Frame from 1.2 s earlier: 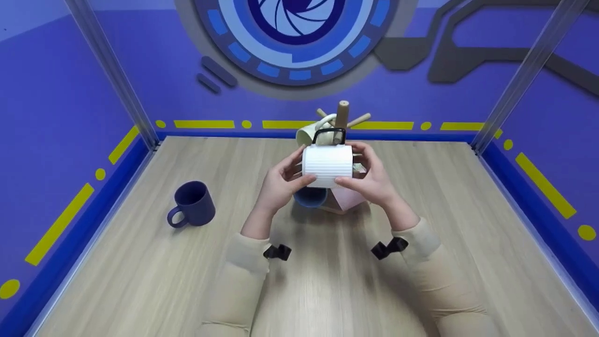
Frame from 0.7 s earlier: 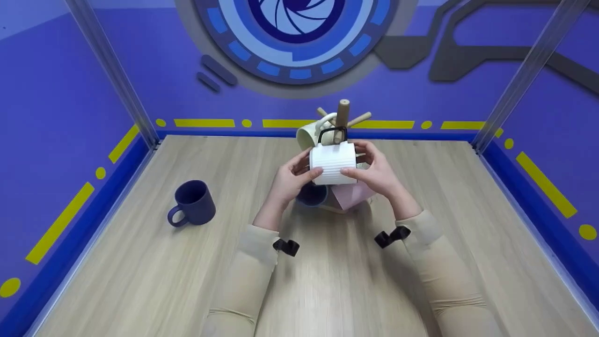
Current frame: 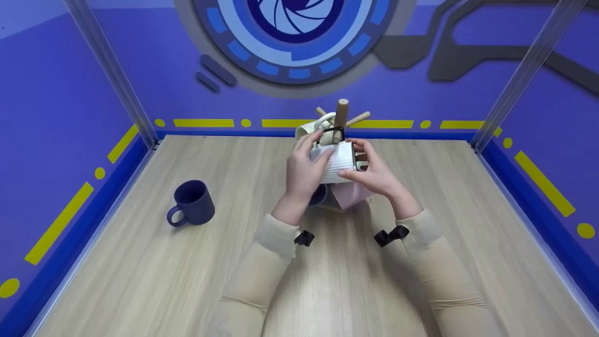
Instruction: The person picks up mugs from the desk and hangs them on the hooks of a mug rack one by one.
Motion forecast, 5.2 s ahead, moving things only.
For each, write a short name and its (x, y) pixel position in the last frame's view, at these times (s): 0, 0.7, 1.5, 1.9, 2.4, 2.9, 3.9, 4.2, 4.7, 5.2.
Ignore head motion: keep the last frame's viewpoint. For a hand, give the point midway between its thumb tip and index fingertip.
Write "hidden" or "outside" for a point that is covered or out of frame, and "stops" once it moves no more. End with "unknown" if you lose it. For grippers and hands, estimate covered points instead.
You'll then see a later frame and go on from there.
white ribbed mug with black handle: (336, 162) (344, 162) (324, 157) (317, 150) (319, 145) (314, 142) stops
navy blue mug: (194, 202) (194, 202) (194, 202) (194, 202) (194, 202) (194, 202) (194, 202) (195, 202) (197, 200) (207, 191)
left hand: (331, 143) (347, 139) (324, 128) (322, 118) (327, 114) (315, 121) (197, 186) (182, 218) (183, 218) (198, 187)
right hand: (347, 160) (361, 119) (362, 135) (348, 142) (340, 140) stops

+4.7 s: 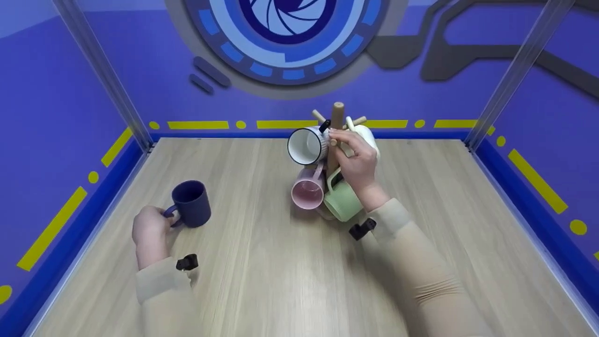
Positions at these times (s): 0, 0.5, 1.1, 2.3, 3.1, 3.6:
navy blue mug: (191, 203) (201, 194) (229, 187) (309, 182) (332, 165) (331, 165)
left hand: (178, 221) (193, 190) (221, 177) (301, 179) (320, 163) (319, 163)
right hand: (333, 142) (334, 142) (328, 147) (325, 188) (349, 162) (347, 164)

